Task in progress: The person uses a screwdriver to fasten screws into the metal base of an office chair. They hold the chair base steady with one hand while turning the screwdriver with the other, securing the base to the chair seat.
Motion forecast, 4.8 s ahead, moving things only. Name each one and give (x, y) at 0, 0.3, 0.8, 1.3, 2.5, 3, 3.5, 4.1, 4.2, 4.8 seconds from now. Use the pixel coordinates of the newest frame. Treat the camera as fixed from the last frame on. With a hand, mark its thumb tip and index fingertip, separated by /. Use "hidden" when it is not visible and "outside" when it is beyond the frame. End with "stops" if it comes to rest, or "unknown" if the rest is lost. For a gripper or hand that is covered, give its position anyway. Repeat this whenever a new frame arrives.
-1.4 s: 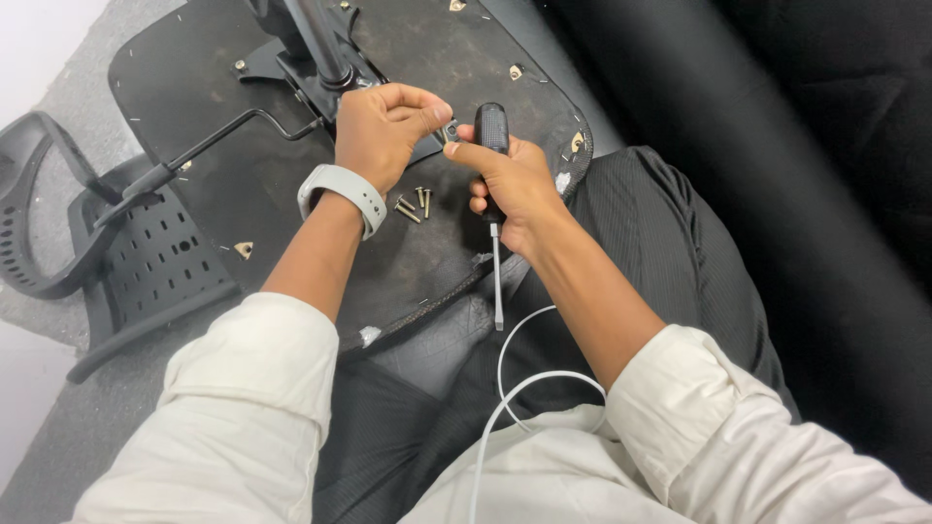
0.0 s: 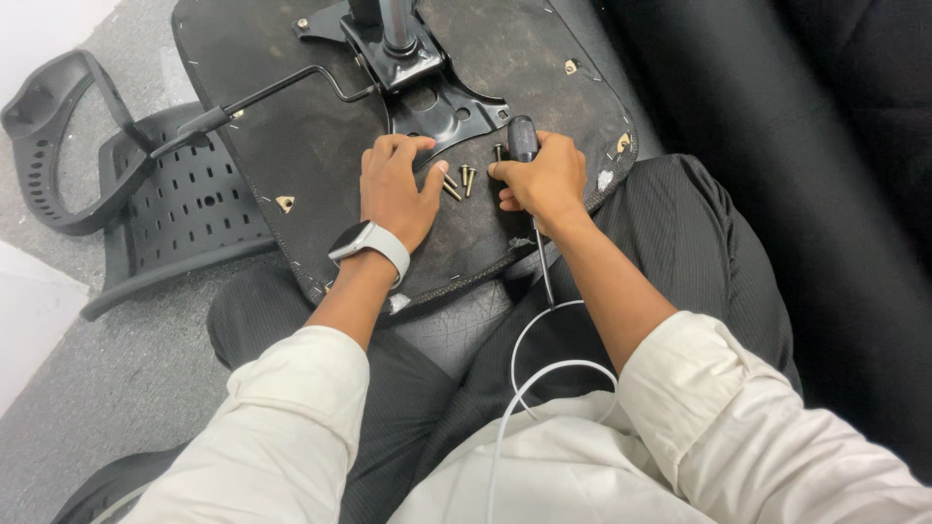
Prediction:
black-handled flathead screwdriver: (532, 196) (540, 190) (545, 171) (539, 176) (533, 184) (528, 188) (522, 190) (553, 155) (563, 142) (543, 133)
left hand: (442, 168)/(430, 145) (415, 147)/(413, 141) (290, 112)/(270, 88) (290, 103)/(258, 88) (131, 99)/(152, 96) (193, 115)/(208, 125) (190, 117)/(212, 124) (167, 120)/(168, 113) (163, 123)/(162, 119) (234, 153)/(181, 132)
right hand: (494, 168)/(512, 161) (501, 150)/(516, 144) (521, 102)/(524, 111) (514, 108)/(518, 115) (504, 119)/(510, 121) (501, 125)/(505, 125) (491, 129)/(497, 128) (538, 75)/(547, 85) (560, 55)/(563, 67) (526, 43)/(531, 54)

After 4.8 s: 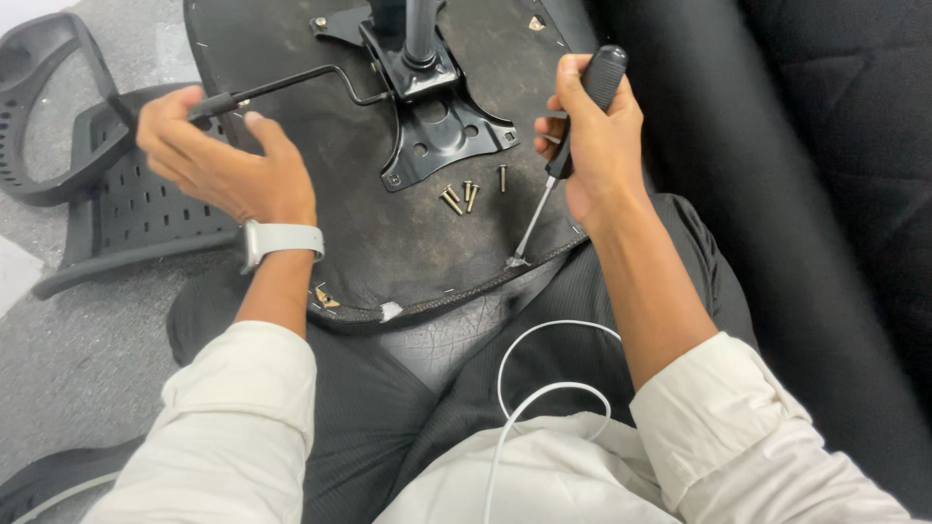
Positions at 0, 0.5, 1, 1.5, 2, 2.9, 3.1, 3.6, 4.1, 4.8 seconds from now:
black-handled flathead screwdriver: (566, 151) (544, 173) (541, 179) (546, 186) (512, 179) (456, 190) (464, 188) (567, 188) (503, 160) (459, 120)
black chair seat with metal mechanism and lever: (408, 131) (408, 131) (408, 122) (412, 121) (411, 122) (412, 130) (416, 133) (421, 128) (442, 122) (424, 123)
left hand: (251, 132)/(201, 104) (149, 139)/(174, 154) (263, 108)/(247, 164) (267, 111)/(239, 168) (267, 113)/(241, 170) (293, 172)/(279, 215) (292, 173)/(281, 222) (297, 176)/(294, 226) (327, 187)/(345, 225) (179, 57)/(215, 98)
right hand: (564, 63)/(565, 75) (534, 83)/(533, 105) (526, 92)/(527, 127) (523, 104)/(522, 120) (483, 205)/(515, 137) (462, 214)/(458, 181) (458, 214)/(458, 175) (513, 173)/(524, 158) (483, 191)/(486, 145) (426, 145)/(455, 119)

